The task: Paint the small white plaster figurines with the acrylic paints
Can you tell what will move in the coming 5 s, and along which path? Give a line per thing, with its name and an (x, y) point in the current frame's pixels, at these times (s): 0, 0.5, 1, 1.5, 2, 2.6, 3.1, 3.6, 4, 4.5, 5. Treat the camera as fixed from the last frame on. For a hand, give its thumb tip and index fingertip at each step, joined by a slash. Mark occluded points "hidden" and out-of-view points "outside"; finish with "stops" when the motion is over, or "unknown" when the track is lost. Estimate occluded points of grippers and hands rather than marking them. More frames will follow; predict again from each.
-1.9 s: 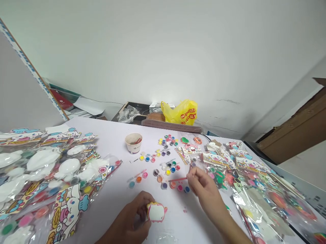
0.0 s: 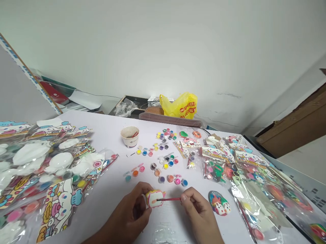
small plaster figurine: (155, 198) (155, 195) (154, 185) (153, 187) stops
red paintbrush: (170, 199) (165, 199) (167, 186) (170, 187) (164, 192) (167, 190) (165, 192) (165, 193) (172, 187) stops
left hand: (152, 208)/(154, 198) (151, 206)/(152, 193) (151, 195)/(150, 184) stops
right hand: (181, 194)/(182, 209) (180, 193)/(180, 206) (180, 185)/(178, 197) (180, 186)/(181, 200) (179, 187)/(180, 202) (180, 187)/(181, 202) stops

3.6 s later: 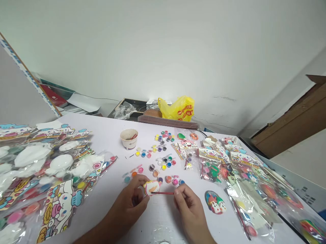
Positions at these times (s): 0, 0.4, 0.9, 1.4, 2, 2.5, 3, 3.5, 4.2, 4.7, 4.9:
red paintbrush: (164, 193) (170, 187) (170, 187) (170, 187) (165, 192) (166, 191) (164, 192) (166, 190) (162, 193) stops

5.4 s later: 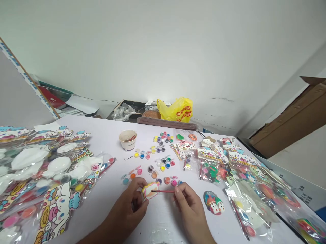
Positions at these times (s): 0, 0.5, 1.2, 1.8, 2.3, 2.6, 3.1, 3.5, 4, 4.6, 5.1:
small plaster figurine: (150, 190) (150, 190) (150, 191) (150, 191) (150, 191) (150, 191) (151, 196) stops
red paintbrush: (164, 192) (163, 192) (161, 193) (163, 193) (163, 192) (168, 188) (165, 178) (157, 174) (158, 172) (157, 175) (156, 174)
paint pot strip (brown, peach, navy): (154, 175) (154, 175) (154, 175) (154, 175) (154, 175) (154, 175) (154, 175) (154, 175) (153, 175) (151, 177) (148, 179)
left hand: (149, 200)/(146, 189) (149, 200)/(146, 189) (150, 202)/(146, 189) (150, 200)/(146, 190) (149, 199)/(146, 190) (147, 199)/(146, 191) (148, 207)/(146, 198) (146, 209)/(147, 202) stops
right hand: (174, 188)/(173, 201) (173, 188)/(173, 202) (176, 187)/(176, 202) (175, 189)/(175, 203) (175, 189)/(175, 203) (178, 185)/(179, 199) (174, 179)/(173, 185) (162, 172)/(163, 178) (164, 166)/(167, 172) (164, 172)/(162, 175) (164, 171)/(163, 175)

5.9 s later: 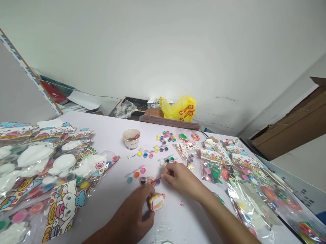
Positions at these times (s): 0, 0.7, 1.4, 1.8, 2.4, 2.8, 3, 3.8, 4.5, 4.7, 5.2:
small plaster figurine: (157, 202) (157, 202) (155, 195) (154, 195) (154, 193) stops
red paintbrush: (157, 179) (162, 176) (169, 197) (165, 199) (165, 199) (169, 196) (167, 198) (167, 197) (172, 192) stops
left hand: (147, 211)/(154, 200) (146, 212)/(154, 198) (152, 204)/(153, 197) (151, 202)/(151, 194) stops
right hand: (165, 176)/(166, 181) (170, 172)/(174, 180) (180, 197)/(179, 201) (175, 199)/(175, 204) (177, 196)/(177, 202) (177, 196)/(177, 202) (176, 196)/(176, 203) (177, 196)/(178, 205) (180, 194)/(181, 203) stops

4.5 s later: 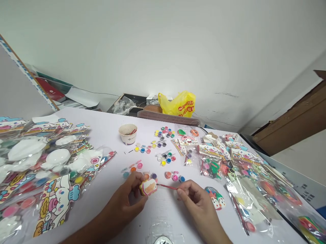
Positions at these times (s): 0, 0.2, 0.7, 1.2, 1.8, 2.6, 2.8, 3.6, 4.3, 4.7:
red paintbrush: (168, 186) (167, 187) (168, 188) (168, 190) (162, 195) (164, 192) (164, 192) (161, 195) (160, 198) (161, 194)
right hand: (177, 189)/(178, 198) (176, 190)/(178, 199) (176, 191)/(177, 199) (176, 190)/(177, 198) (171, 194)/(173, 204) (172, 193)/(174, 203) (173, 193)/(175, 203) (171, 194)/(174, 204) stops

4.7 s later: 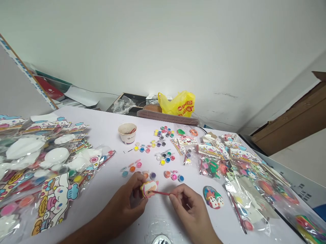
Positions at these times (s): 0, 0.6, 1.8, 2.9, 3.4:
right hand: (170, 195)/(171, 204) (171, 194)/(173, 203) (173, 189)/(176, 204) (176, 186)/(179, 202) (176, 187)/(180, 203)

